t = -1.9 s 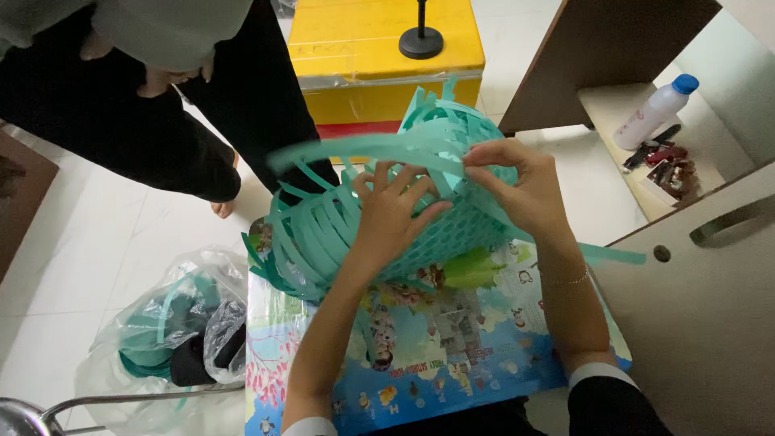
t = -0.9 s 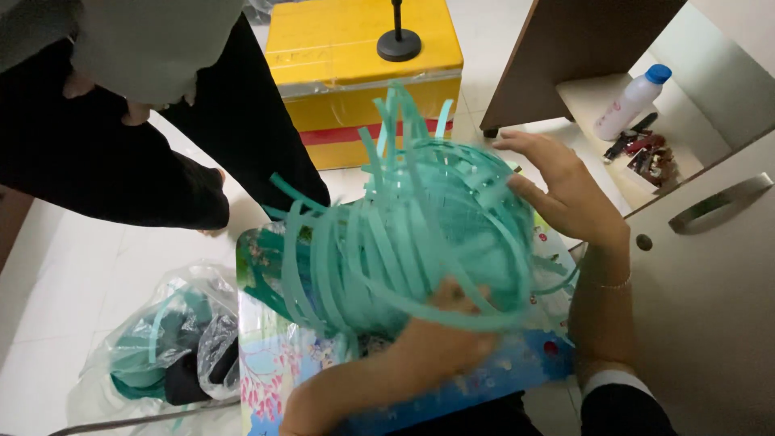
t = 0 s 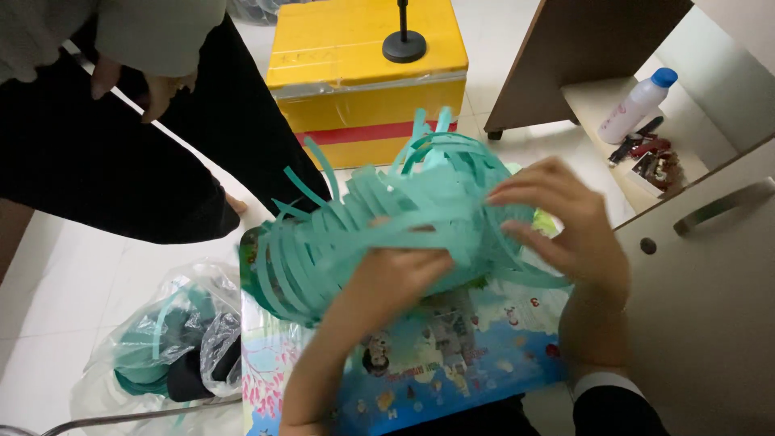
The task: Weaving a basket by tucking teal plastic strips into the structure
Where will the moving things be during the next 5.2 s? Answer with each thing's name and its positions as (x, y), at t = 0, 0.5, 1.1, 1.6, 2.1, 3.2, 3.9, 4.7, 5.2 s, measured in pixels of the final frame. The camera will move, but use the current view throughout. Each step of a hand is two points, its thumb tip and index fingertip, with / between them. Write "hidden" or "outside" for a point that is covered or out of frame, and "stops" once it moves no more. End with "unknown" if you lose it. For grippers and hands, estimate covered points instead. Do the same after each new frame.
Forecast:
left hand: (436, 264)/(453, 261) (438, 231)/(424, 221) (440, 229)/(432, 231) (449, 236)/(447, 227) (457, 239)/(435, 241) (437, 220)/(420, 214) (425, 213)/(424, 204) (418, 206)/(429, 187) (423, 210)/(429, 182)
right hand: (496, 227)/(491, 205) (451, 208)/(449, 193) (453, 201)/(451, 197) (459, 230)/(458, 225) (462, 238)/(458, 239) (454, 210)/(462, 208) (457, 210)/(466, 212) (457, 208)/(464, 207) (459, 207)/(465, 204)

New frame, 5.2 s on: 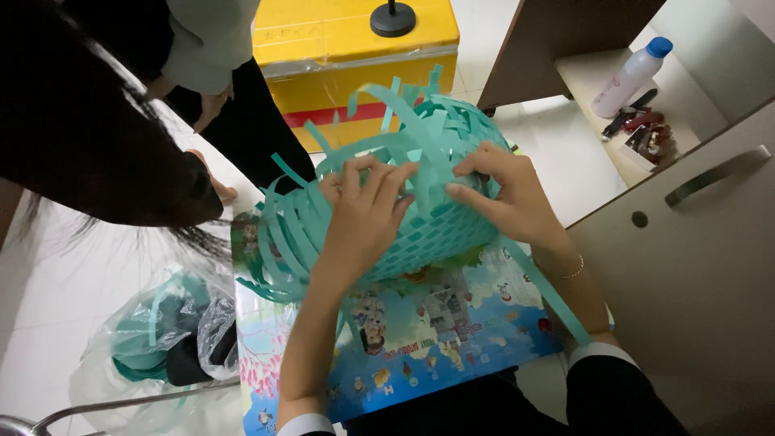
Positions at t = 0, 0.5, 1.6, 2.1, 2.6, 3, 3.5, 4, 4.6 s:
teal woven plastic basket: (387, 206) (395, 203) (404, 230) (413, 228) (411, 241) (410, 243) (414, 251) (421, 253) (415, 214)
left hand: (412, 189)/(417, 160) (402, 213)/(397, 190) (428, 273)/(400, 284) (437, 317)/(423, 311) (440, 341)/(437, 344) (440, 354)/(449, 354) (481, 380)/(498, 363) (486, 380)/(492, 373) (450, 311)/(449, 301)
right hand: (449, 186)/(455, 182) (449, 192)/(448, 185) (553, 139)/(537, 156) (561, 422)/(524, 425) (524, 434)/(539, 431) outside/(510, 420) (502, 435)/(511, 424) (501, 430)/(519, 424) (454, 397)/(436, 411)

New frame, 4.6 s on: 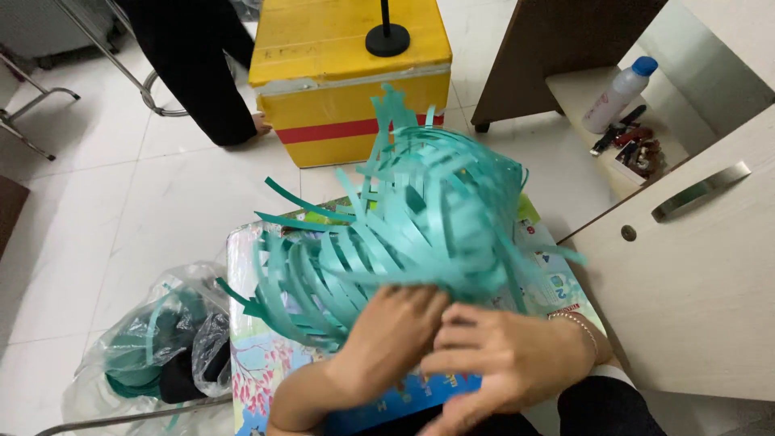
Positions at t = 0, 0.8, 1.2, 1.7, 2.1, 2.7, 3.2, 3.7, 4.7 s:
teal woven plastic basket: (406, 233) (380, 221) (375, 214) (374, 211) (384, 194) (387, 185) (384, 189) (384, 191) (400, 193)
left hand: (440, 328)/(439, 318) (380, 222)/(385, 210) (396, 239)/(384, 196) (318, 203)/(316, 188) (289, 254)/(277, 230) (413, 180)/(395, 171) (404, 184)/(399, 182) (401, 179)/(390, 183) (396, 185)/(396, 182)
right hand: (440, 417)/(420, 431) (412, 217)/(396, 210) (396, 206)/(381, 177) (396, 192)/(396, 183) (408, 154)/(416, 147) (418, 148)/(428, 143) (416, 173)/(419, 160) (440, 178)/(430, 155) (500, 144)/(482, 133)

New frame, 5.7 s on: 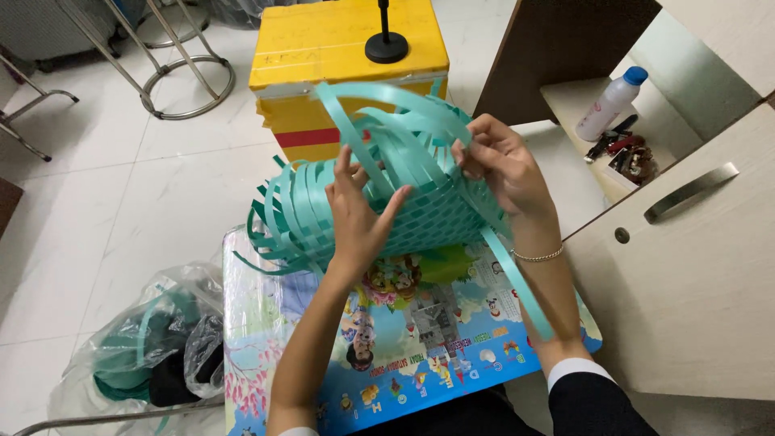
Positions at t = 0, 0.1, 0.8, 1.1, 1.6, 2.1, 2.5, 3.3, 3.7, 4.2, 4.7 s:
teal woven plastic basket: (385, 194) (382, 197) (367, 192) (364, 208) (359, 216) (364, 216) (366, 212) (368, 215) stops
left hand: (408, 188)/(348, 146) (407, 193)/(340, 141) (395, 209)/(321, 141) (356, 201)/(324, 141) (391, 204)/(384, 188) (397, 198)/(386, 197) (411, 217)/(416, 219) (404, 216)/(409, 209) (422, 230)/(401, 214) (403, 223)/(378, 146) (409, 217)/(383, 184)
right hand: (466, 145)/(462, 140) (456, 154)/(453, 153) (429, 224)/(419, 175) (414, 223)/(421, 219) (417, 188)/(420, 186) (424, 179)/(430, 179) (425, 176)/(435, 176) (416, 225)/(426, 205) (415, 226)/(440, 213) (417, 222)/(436, 211) (415, 200)/(423, 163)

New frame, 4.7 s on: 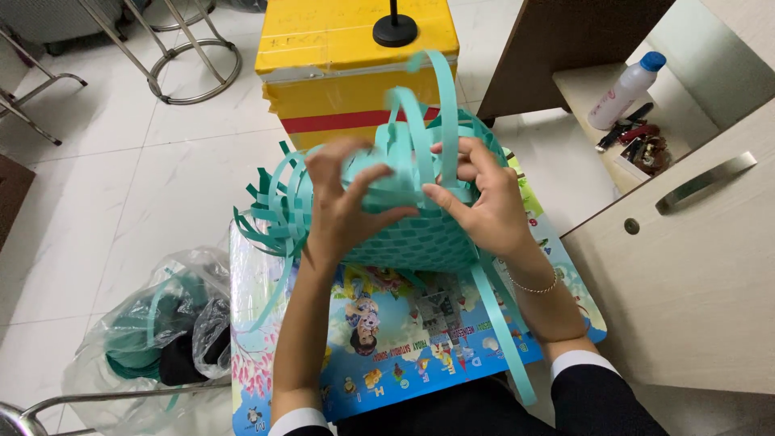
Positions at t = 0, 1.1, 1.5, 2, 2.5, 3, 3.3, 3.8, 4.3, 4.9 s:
left hand: (417, 205)/(392, 171) (405, 187)/(398, 174) (414, 180)/(412, 186) (425, 190)/(408, 168) (424, 189)/(410, 182) (419, 215)/(429, 186) (424, 228)/(427, 202) (424, 204)/(450, 214) (401, 204)/(421, 210) (381, 199)/(428, 194)
right hand: (425, 187)/(434, 149) (449, 184)/(463, 128) (433, 208)/(439, 176) (435, 196)/(441, 172) (437, 171)/(451, 156) (433, 196)/(447, 178) (431, 212)/(438, 195) (436, 207)/(438, 190) (437, 200)/(434, 175) (420, 381)/(410, 348)

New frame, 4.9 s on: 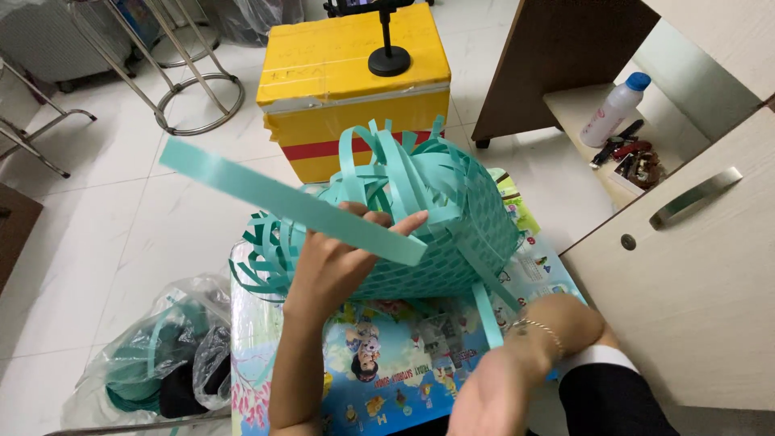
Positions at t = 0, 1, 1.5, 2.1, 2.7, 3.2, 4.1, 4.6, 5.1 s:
left hand: (375, 219)/(418, 213) (402, 229)/(410, 221) (398, 234)/(422, 227) (405, 242)/(398, 209) (400, 226)/(403, 205) (415, 218)/(413, 214) (412, 227)/(414, 217) (409, 224)/(398, 213) (402, 209)/(391, 193)
right hand: (413, 395)/(402, 362) (407, 244)/(401, 193) (410, 226)/(401, 217) (414, 232)/(418, 228) (424, 218)/(426, 219) (450, 205)/(432, 195) (425, 237)/(427, 209) (424, 223)/(437, 222) (427, 216)/(439, 209)

